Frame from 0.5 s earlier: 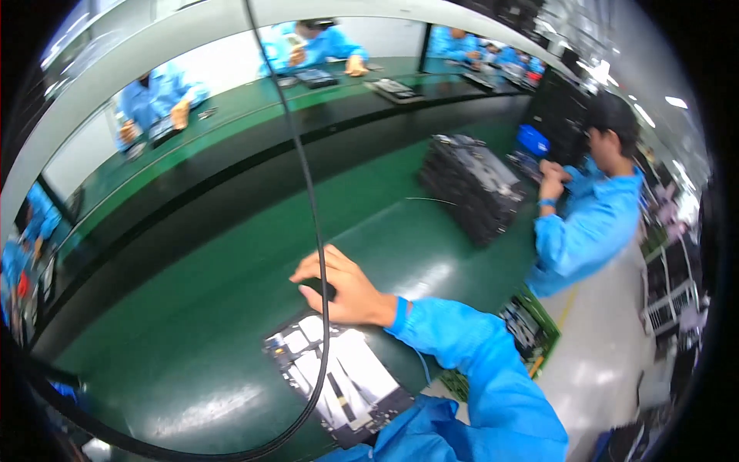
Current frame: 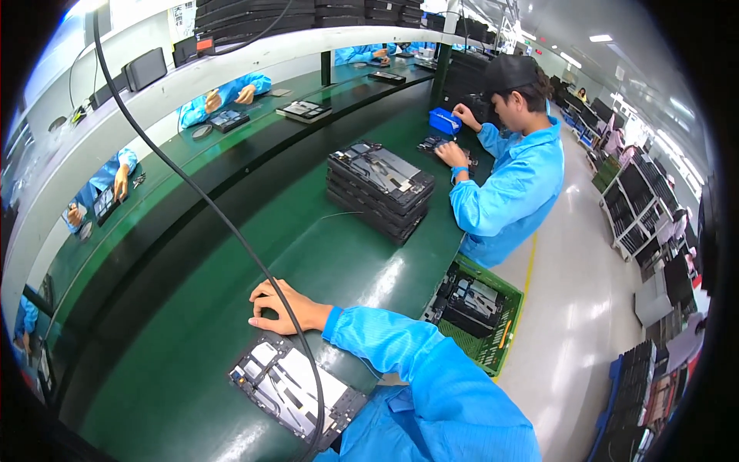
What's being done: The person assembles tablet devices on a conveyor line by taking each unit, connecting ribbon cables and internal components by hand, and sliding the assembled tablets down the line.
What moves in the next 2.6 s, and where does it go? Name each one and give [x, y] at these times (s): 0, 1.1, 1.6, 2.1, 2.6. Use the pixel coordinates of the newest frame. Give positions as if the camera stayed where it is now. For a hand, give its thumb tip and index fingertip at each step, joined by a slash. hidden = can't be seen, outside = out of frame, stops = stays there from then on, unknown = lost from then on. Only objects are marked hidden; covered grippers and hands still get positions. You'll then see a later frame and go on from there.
open tablet chassis: [296, 390] [297, 385] [219, 328] [153, 301] [153, 301]
open tablet chassis: [382, 173] [382, 173] [386, 172] [311, 271] [278, 376]
right hand: [253, 326]/[262, 319] [361, 209]/[361, 193] [400, 216]/[407, 162] [344, 322]/[340, 254] [326, 377]/[318, 363]

